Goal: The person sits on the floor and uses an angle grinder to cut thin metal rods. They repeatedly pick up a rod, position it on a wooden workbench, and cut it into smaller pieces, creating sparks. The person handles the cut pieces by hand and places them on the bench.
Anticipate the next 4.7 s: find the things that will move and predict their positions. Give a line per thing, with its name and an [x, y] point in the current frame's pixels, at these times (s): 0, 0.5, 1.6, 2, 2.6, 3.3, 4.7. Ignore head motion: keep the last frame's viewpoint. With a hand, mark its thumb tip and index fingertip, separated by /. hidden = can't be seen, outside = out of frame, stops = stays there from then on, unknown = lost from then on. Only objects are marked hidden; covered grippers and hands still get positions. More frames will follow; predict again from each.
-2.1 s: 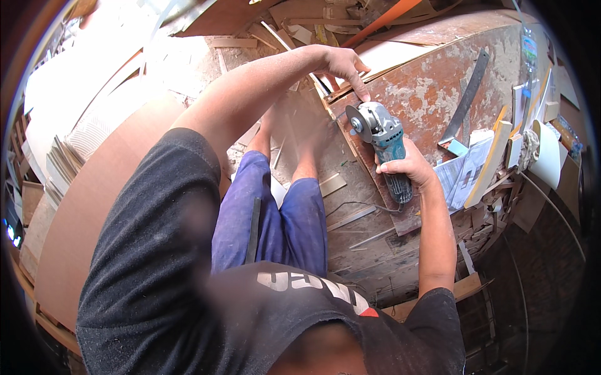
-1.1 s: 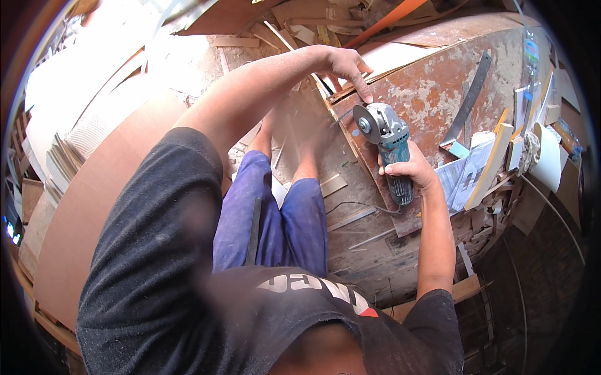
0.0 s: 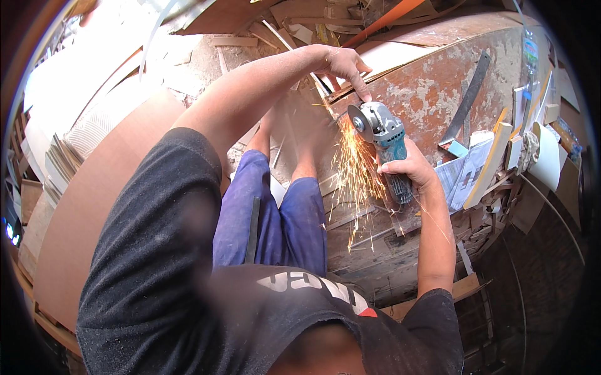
teal angle grinder: [389, 146] [393, 151] [421, 211] [422, 205] [437, 170] [430, 138] [437, 147]
thin dark metal rod: [342, 116] [345, 114] [363, 112] [363, 112] [363, 112] hidden [350, 135]
left hand: [364, 102]/[366, 73] [366, 102]/[367, 73] [383, 254]/[378, 226] [376, 239]/[380, 224] [383, 210]/[387, 178] [249, 192]/[243, 169] [251, 177]/[247, 163]
right hand: [384, 169]/[380, 145] [389, 174]/[383, 151] [435, 202]/[410, 188] [431, 196]/[412, 183] [410, 159]/[432, 159] [406, 138]/[433, 136] [367, 150]/[361, 153]

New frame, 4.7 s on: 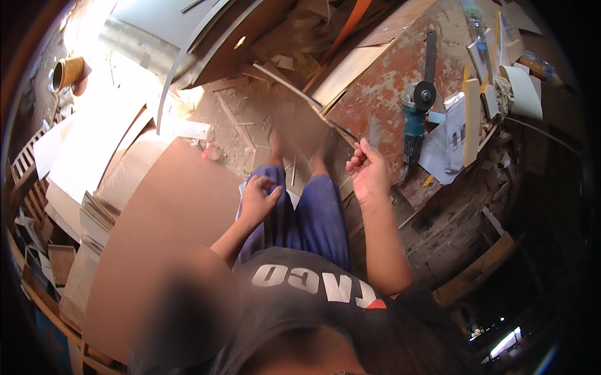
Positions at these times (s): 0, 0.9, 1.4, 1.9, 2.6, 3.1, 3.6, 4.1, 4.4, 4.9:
thin dark metal rod: [346, 134] [321, 163] [329, 168] [335, 180] [379, 231] [402, 267] [412, 290] [415, 287] [418, 285] [424, 282]
left hand: [278, 190]/[272, 180] [317, 174]/[328, 177] [322, 178]/[330, 186] [327, 186]/[339, 192] [372, 225]/[376, 230] [390, 259]/[402, 251] [408, 284]/[420, 269] [414, 280]/[423, 264] [417, 279]/[427, 263] [424, 269]/[434, 260]
right hand: [362, 141]/[358, 145] [332, 185]/[323, 192] [339, 188]/[324, 194] [340, 202]/[325, 207] [379, 239]/[366, 245] [405, 282]/[394, 290] [408, 296]/[397, 303] [411, 296]/[398, 302] [413, 296]/[401, 301] [418, 292]/[406, 299]

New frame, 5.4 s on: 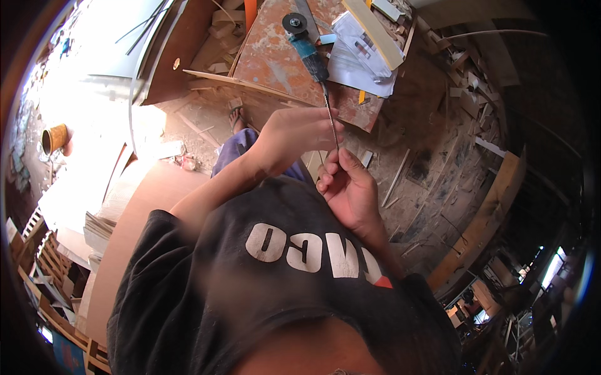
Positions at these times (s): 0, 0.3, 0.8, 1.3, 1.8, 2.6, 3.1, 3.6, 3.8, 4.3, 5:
thin dark metal rod: [332, 125] [333, 124] [331, 121] [324, 118] [323, 125] [318, 119] [311, 117] [306, 119] [301, 115] [261, 90] [243, 76]
left hand: [323, 128]/[335, 115] [329, 143]/[337, 126] [328, 135]/[334, 123] [323, 134]/[330, 122] [311, 117]/[325, 114] [310, 114]/[323, 108] [301, 105]/[316, 105] [292, 97]/[309, 104] [284, 92]/[298, 93] [245, 91]/[248, 90] [240, 94]/[239, 93]
right hand: [348, 150]/[334, 157] [346, 152]/[333, 159] [345, 148]/[333, 158] [340, 146]/[329, 157] [339, 142]/[325, 149] [335, 141]/[323, 146] [330, 139]/[317, 144] [325, 135]/[311, 141] [321, 130]/[313, 141] [272, 90]/[270, 86] [248, 70]/[247, 69]

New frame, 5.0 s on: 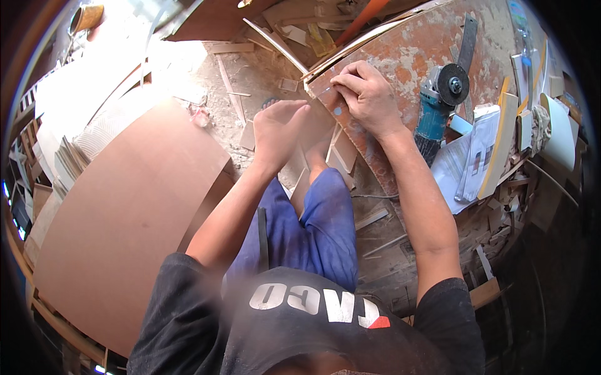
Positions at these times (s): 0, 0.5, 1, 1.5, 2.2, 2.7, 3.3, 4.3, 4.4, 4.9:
teal angle grinder: [435, 114] [435, 114] [435, 114] [435, 114] [427, 149] [447, 180] [440, 173] [463, 172] [470, 179] [492, 187]
left hand: [304, 110]/[303, 106] [298, 110]/[296, 105] [303, 114]/[296, 103] [234, 58]/[232, 59] [391, 213]/[380, 174] [405, 243]/[405, 222] [391, 237]/[391, 215] [422, 241]/[417, 204] [424, 257]/[421, 216] [330, 135]/[341, 138]
right hand: [337, 87]/[336, 84] [335, 88]/[333, 83] [332, 86]/[328, 80] [432, 149]/[450, 144] [402, 153]/[415, 138] [447, 193]/[431, 154] [468, 180]/[435, 144] [452, 173]/[449, 164] [461, 182]/[462, 165] [489, 199]/[480, 168]

